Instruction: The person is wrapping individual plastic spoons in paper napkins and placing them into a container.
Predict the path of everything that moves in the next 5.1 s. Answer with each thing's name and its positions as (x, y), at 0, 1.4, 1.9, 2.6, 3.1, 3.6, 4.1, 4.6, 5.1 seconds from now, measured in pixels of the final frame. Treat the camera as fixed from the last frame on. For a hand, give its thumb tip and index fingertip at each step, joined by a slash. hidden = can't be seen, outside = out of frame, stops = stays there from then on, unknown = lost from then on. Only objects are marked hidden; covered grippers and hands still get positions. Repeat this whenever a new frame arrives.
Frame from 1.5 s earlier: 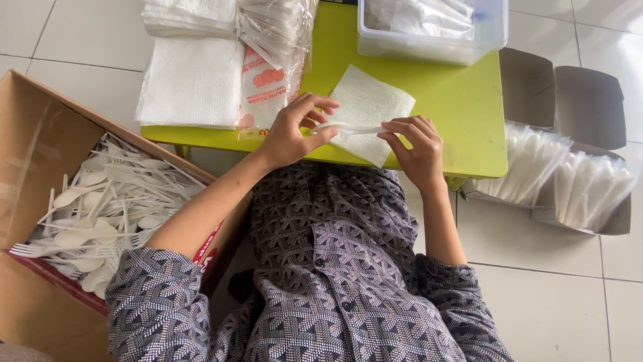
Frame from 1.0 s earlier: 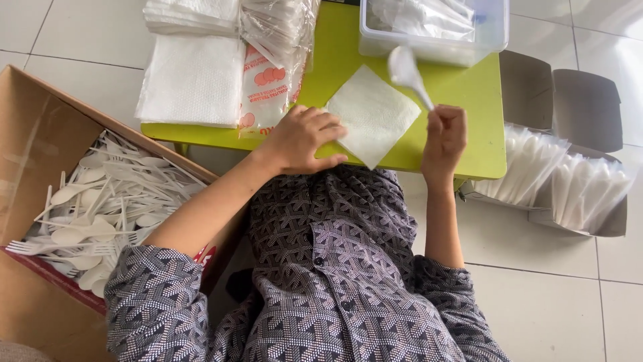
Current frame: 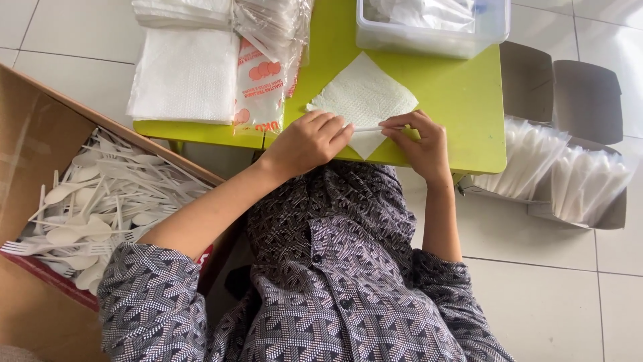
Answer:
white paper napkin: (363, 104) (363, 104) (363, 104) (361, 101) (357, 100) (350, 97) (356, 99) (367, 105) (362, 108)
left hand: (343, 131)/(346, 127) (335, 129)/(346, 124) (335, 131)/(341, 129) (332, 133)/(338, 132) (331, 137)/(341, 131) (330, 135)/(343, 129) (332, 137)/(339, 132) (328, 142)/(345, 130) (336, 136)/(344, 122)
right hand: (383, 132)/(384, 126) (415, 129)/(395, 123) (410, 131)/(391, 126) (367, 150)/(393, 124) (375, 133)/(366, 121) (369, 122)/(365, 99) (368, 125)/(365, 114) (380, 144)/(374, 133) (379, 140)/(380, 137)

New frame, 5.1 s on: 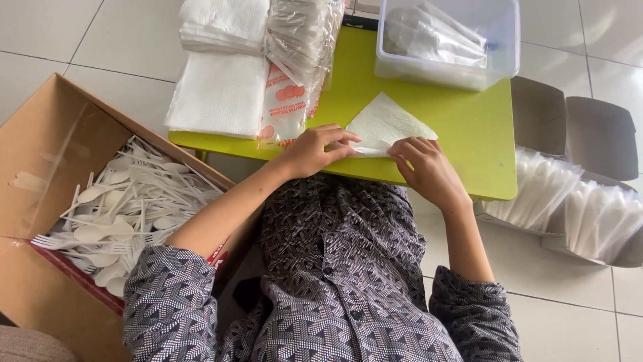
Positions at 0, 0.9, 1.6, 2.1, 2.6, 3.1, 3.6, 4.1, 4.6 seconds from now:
white paper napkin: (384, 128) (382, 128) (382, 128) (380, 129) (378, 135) (377, 132) (378, 135) stops
left hand: (352, 153)/(360, 141) (348, 156)/(353, 134) (337, 139)/(345, 130) (335, 140)/(342, 127) (341, 135)/(335, 135) (336, 143)/(345, 132) (336, 132)/(344, 125) (335, 140)/(340, 122) (341, 127)/(336, 124)
right hand: (393, 159)/(394, 156) (396, 156)/(393, 149) (403, 151)/(397, 145) (411, 149)/(403, 144) (410, 149)/(402, 145) (409, 150)/(404, 143) (412, 148)/(409, 144) (411, 146)/(409, 141) (413, 145)/(412, 139)

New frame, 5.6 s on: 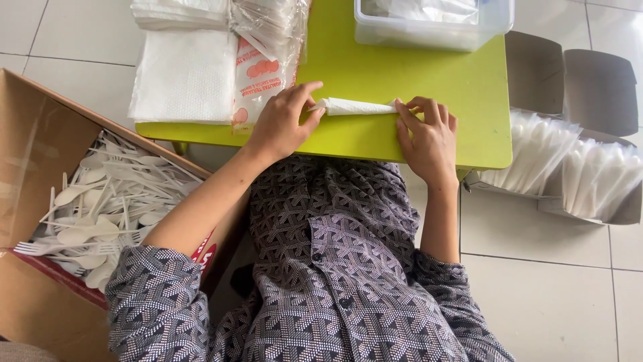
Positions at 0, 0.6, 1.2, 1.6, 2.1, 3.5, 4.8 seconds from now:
white plastic spoon and fork pair: (321, 106) (321, 107) (320, 108) hidden hidden (333, 176) (327, 202)
white paper napkin: (358, 107) (355, 104) (355, 106) (355, 108) (363, 104) (371, 135) (329, 157)
left hand: (319, 109)/(322, 88) (317, 108)/(320, 104) (316, 109)/(321, 101) (324, 107)/(327, 109) (311, 97)/(313, 97) (302, 133)/(301, 137) (262, 149)/(267, 149)
right hand: (399, 123)/(396, 105) (398, 121)/(395, 99) (394, 115)/(394, 96) (397, 107)/(391, 95) (417, 104)/(420, 94) (418, 93)/(417, 88) (340, 118)/(330, 103)

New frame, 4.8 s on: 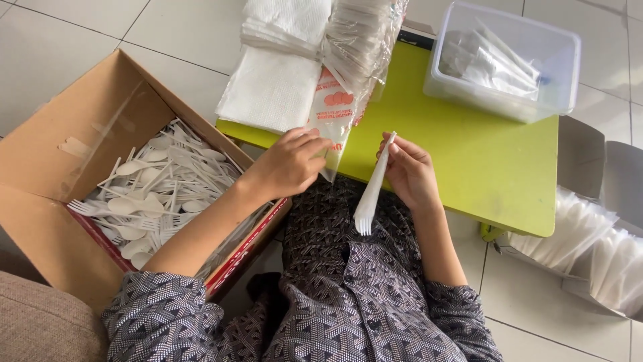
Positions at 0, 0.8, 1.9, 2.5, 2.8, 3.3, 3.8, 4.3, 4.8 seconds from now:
white plastic spoon and fork pair: (365, 223) (474, 216) (510, 182) hidden hidden hidden hidden hidden hidden
white paper napkin: (376, 182) (445, 193) (495, 179) (457, 180) (406, 115) (421, 108) (422, 111) (417, 121) (367, 150)
clear plastic sleeve: (335, 149) (351, 198) (364, 196) (347, 196) (360, 170) (364, 161) (361, 174) (369, 176) (368, 174)
left hand: (318, 162)/(322, 162) (378, 174)/(374, 171) (380, 185)/(382, 182) (363, 173)/(369, 178) (350, 145)/(357, 141) (358, 148)/(364, 145) (362, 155)/(368, 151) (372, 167)/(373, 166) (370, 157)/(373, 152)
right hand: (395, 148)/(388, 133) (414, 174)/(411, 167) (389, 181)/(398, 180) (366, 171)/(366, 181) (410, 124)/(420, 104) (461, 103)/(465, 81) (467, 102)/(464, 77) (449, 111)/(453, 84) (390, 140)/(391, 117)

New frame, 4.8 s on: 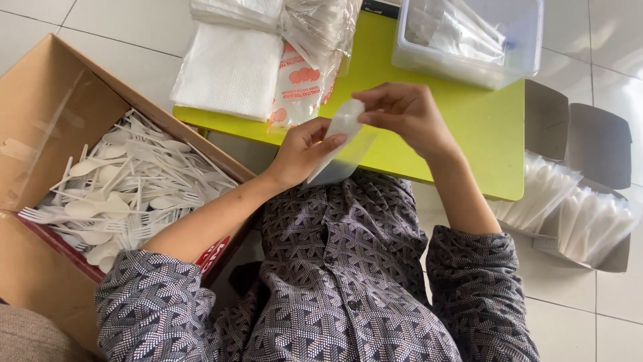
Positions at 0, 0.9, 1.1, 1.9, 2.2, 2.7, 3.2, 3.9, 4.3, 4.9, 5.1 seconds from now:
white paper napkin: (339, 131) (486, 30) (501, 26) (471, 30) (478, 31) hidden hidden hidden hidden hidden hidden
clear plastic sleeve: (342, 156) (495, 21) (511, 15) (472, 28) (479, 28) hidden hidden hidden hidden hidden hidden
white paper napkin: (229, 72) (229, 72) (229, 72) (229, 72) (229, 72) (229, 72) (232, 62) (285, 36) (381, 77) (390, 120) (389, 114)
left hand: (343, 138)/(347, 132) (460, 21)/outside (475, 1)/outside (419, 26)/(428, 5) (412, 19)/outside (249, 97)/(216, 55) (251, 93)/(241, 69) (275, 94)/(277, 44) (358, 126)/(372, 83) (380, 164)/(393, 136) (381, 173)/(390, 147)
right hand: (363, 119)/(362, 94) (503, 43)/(495, 30) (524, 30)/(512, 27) (491, 54)/(496, 53) (512, 35)/(513, 30) (323, 1)/outside (259, 95)/(244, 85) (301, 92)/(289, 59) (396, 104)/(388, 99) (416, 135)/(418, 116) (400, 148)/(404, 122)

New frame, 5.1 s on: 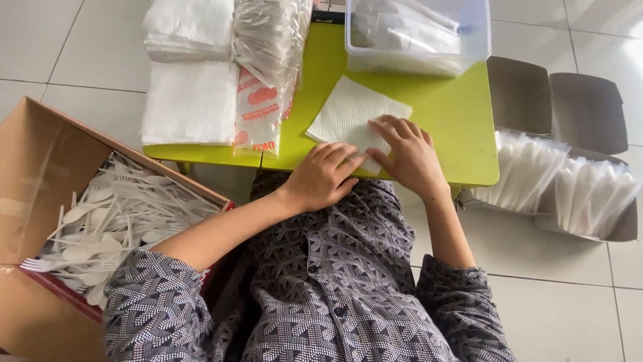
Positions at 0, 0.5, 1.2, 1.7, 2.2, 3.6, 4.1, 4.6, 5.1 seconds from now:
white paper napkin: (357, 121) (362, 124) (369, 135) (369, 130) (345, 119) stops
left hand: (360, 177)/(365, 151) (349, 173)/(339, 141) (338, 149)/(339, 134) (339, 149)/(340, 134) (116, 138)/(115, 120) (138, 263)/(134, 267) (148, 263)/(141, 253) (153, 265)/(147, 244) (99, 259)/(97, 258)
right hand: (372, 151)/(373, 125) (380, 159)/(386, 123) (375, 170)/(376, 164) (377, 165)/(375, 156) (200, 170)/(197, 166) (112, 191)/(104, 194) (164, 213)/(154, 214) (155, 196)/(148, 199) (132, 186)/(120, 182)

